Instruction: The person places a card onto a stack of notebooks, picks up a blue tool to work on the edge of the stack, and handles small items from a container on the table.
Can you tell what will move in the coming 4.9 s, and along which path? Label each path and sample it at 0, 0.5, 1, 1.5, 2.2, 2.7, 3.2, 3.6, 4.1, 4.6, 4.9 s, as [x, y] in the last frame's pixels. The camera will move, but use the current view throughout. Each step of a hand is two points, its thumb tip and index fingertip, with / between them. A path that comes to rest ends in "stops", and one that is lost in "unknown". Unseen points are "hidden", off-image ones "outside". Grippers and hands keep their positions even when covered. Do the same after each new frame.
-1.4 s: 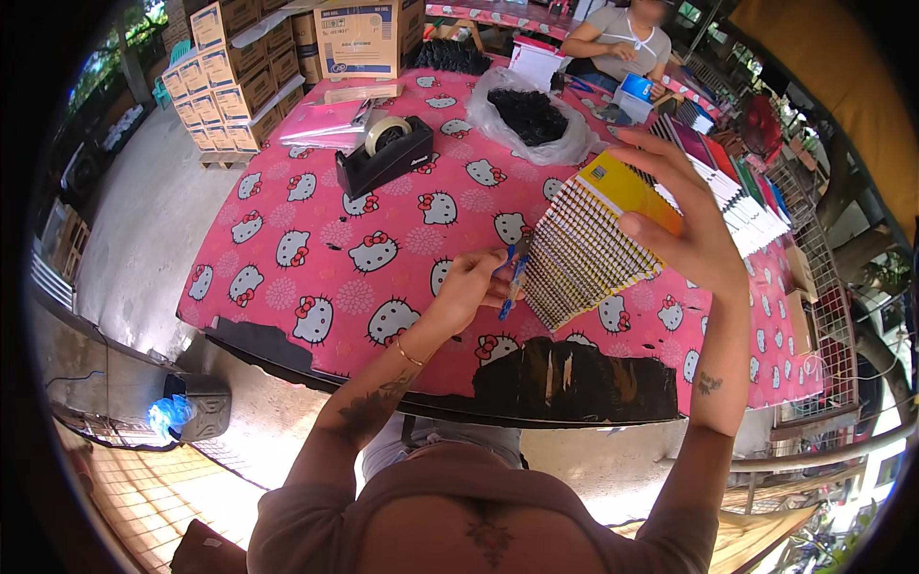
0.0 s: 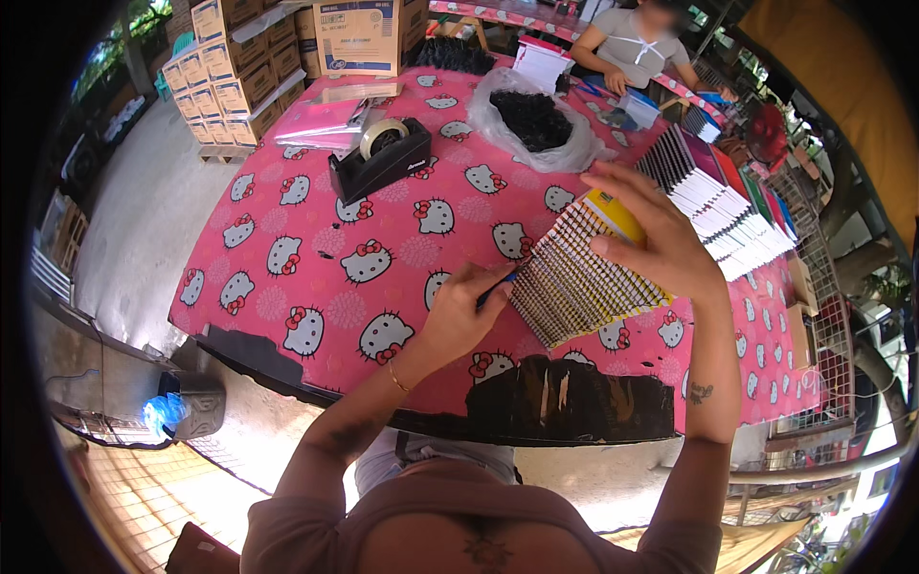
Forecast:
blue-handled cutting pliers: [501, 284] [502, 288] [505, 299] [509, 305] [502, 293] [494, 292] [486, 294] [492, 294] [491, 292] [492, 308] [491, 309]
left hand: [504, 284]/[502, 280] [498, 288]/[501, 293] [499, 289]/[506, 297] [497, 285]/[508, 296] [496, 288]/[501, 291] [491, 289]/[499, 300] [491, 292]/[489, 295] [494, 289]/[490, 281] [489, 292]/[490, 297] stops

